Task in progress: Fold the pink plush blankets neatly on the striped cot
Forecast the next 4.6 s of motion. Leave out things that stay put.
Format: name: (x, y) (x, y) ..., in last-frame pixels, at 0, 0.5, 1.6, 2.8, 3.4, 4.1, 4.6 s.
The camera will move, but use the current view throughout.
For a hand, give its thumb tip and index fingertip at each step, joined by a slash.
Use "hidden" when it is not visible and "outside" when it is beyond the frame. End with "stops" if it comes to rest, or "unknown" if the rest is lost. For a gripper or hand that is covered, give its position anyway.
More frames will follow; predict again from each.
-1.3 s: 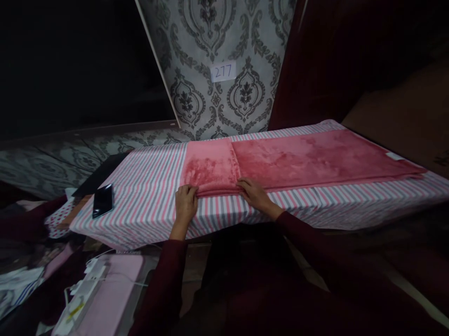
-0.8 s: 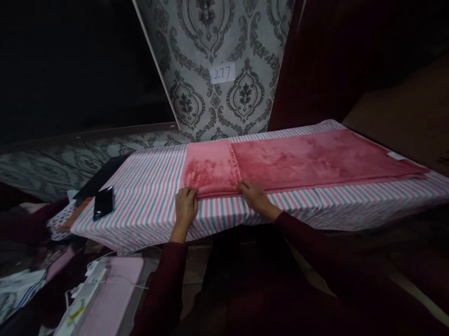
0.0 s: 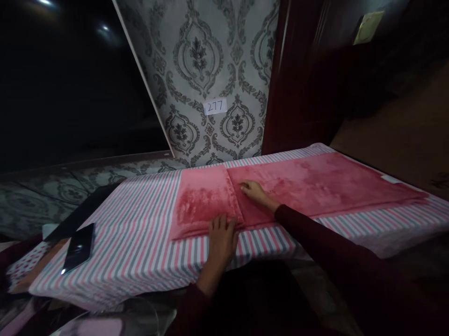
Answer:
left hand: (234, 232)/(235, 219) (237, 225)/(238, 216) (225, 225)/(230, 212) (203, 182)/(198, 176) (202, 180)/(200, 177) (203, 179)/(200, 174) (211, 177)/(211, 172)
right hand: (241, 189)/(237, 185) (224, 176)/(222, 167) (227, 206)/(221, 197) (216, 181)/(220, 173) (217, 179)/(220, 172) (217, 177)/(221, 171) (222, 176)/(219, 171)

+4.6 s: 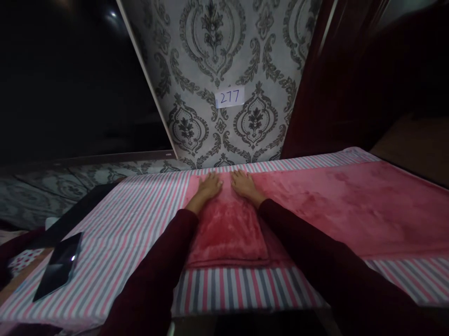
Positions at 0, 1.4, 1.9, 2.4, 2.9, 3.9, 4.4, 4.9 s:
pink plush blanket: (312, 207) (312, 207) (312, 207) (312, 207) (312, 207) (312, 207) (301, 205) (292, 204)
left hand: (220, 182)/(219, 176) (205, 217)/(202, 204) (222, 239)/(222, 220) (219, 240)/(219, 221) (238, 217)/(236, 203) (245, 214)/(245, 201) stops
right hand: (233, 182)/(230, 175) (232, 216)/(228, 203) (236, 247)/(228, 226) (239, 251)/(232, 230) (269, 243)/(261, 222) unknown

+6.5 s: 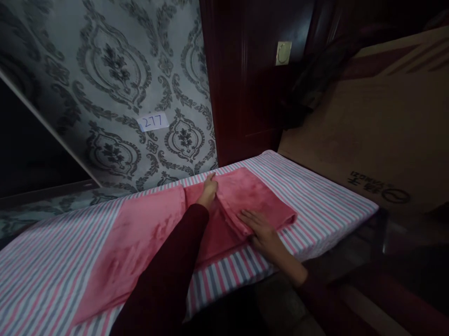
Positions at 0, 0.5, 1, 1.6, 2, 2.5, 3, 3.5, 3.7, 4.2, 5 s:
pink plush blanket: (203, 224) (199, 226) (198, 231) (199, 216) (199, 216) (199, 216) (199, 216) (199, 216) (199, 216) (199, 216) (203, 221)
right hand: (253, 235)/(234, 216) (238, 245)/(220, 227) (235, 246)/(219, 229) (251, 214)/(248, 200) (250, 206)/(249, 196) (234, 183)/(236, 175) (233, 181)/(235, 175) stops

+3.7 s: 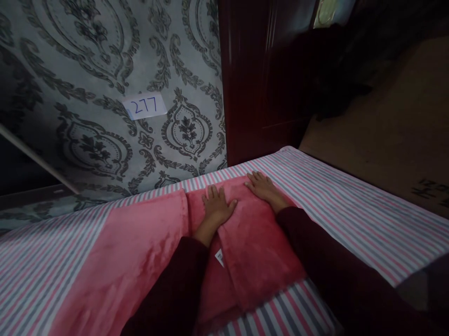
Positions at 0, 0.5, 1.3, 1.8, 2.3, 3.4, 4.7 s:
left hand: (235, 200)/(220, 188) (238, 196)/(225, 184) (227, 189)/(222, 184) (213, 184)/(212, 185) (213, 185)/(209, 181) (246, 225)/(238, 210) (280, 286)/(274, 251)
right hand: (245, 182)/(247, 174) (244, 182)/(247, 174) (248, 182)/(246, 175) (248, 181)/(246, 174) (248, 181)/(247, 174) (264, 202)/(260, 191) (287, 252)/(276, 231)

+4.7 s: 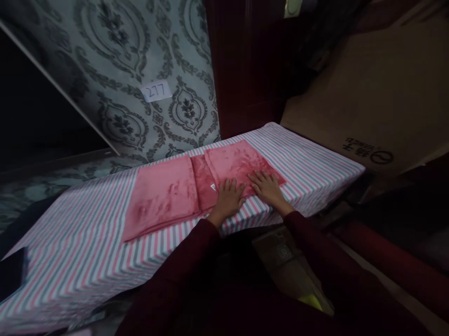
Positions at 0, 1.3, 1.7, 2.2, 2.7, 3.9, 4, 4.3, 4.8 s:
left hand: (245, 199)/(244, 184) (201, 210)/(203, 204) (173, 207)/(174, 198) (160, 208)/(154, 197) (163, 215)/(157, 203) (157, 179)/(155, 173) (161, 174)/(158, 169) stops
right hand: (252, 184)/(248, 175) (253, 185)/(249, 176) (254, 185)/(249, 177) (180, 186)/(179, 171) (182, 195)/(181, 184) unknown

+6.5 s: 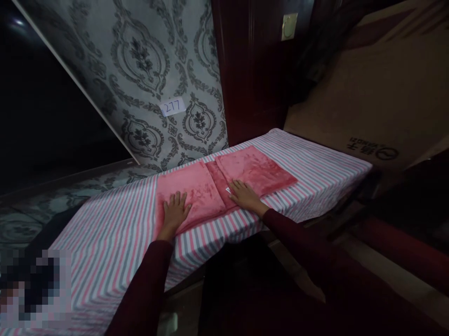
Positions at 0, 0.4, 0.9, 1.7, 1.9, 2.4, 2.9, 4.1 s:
left hand: (188, 205)/(185, 194) (204, 186)/(204, 180) (221, 160)/(214, 155) (237, 165)/(230, 159) (237, 167)/(230, 160) (244, 169)/(238, 162) (244, 172)/(239, 166) (231, 164)/(223, 158)
right hand: (230, 196)/(229, 184) (236, 200)/(230, 188) (238, 202)/(229, 191) (243, 168)/(242, 159) (242, 173)/(241, 165) (246, 168)/(243, 162) (256, 168)/(254, 161) (244, 154)/(245, 150)

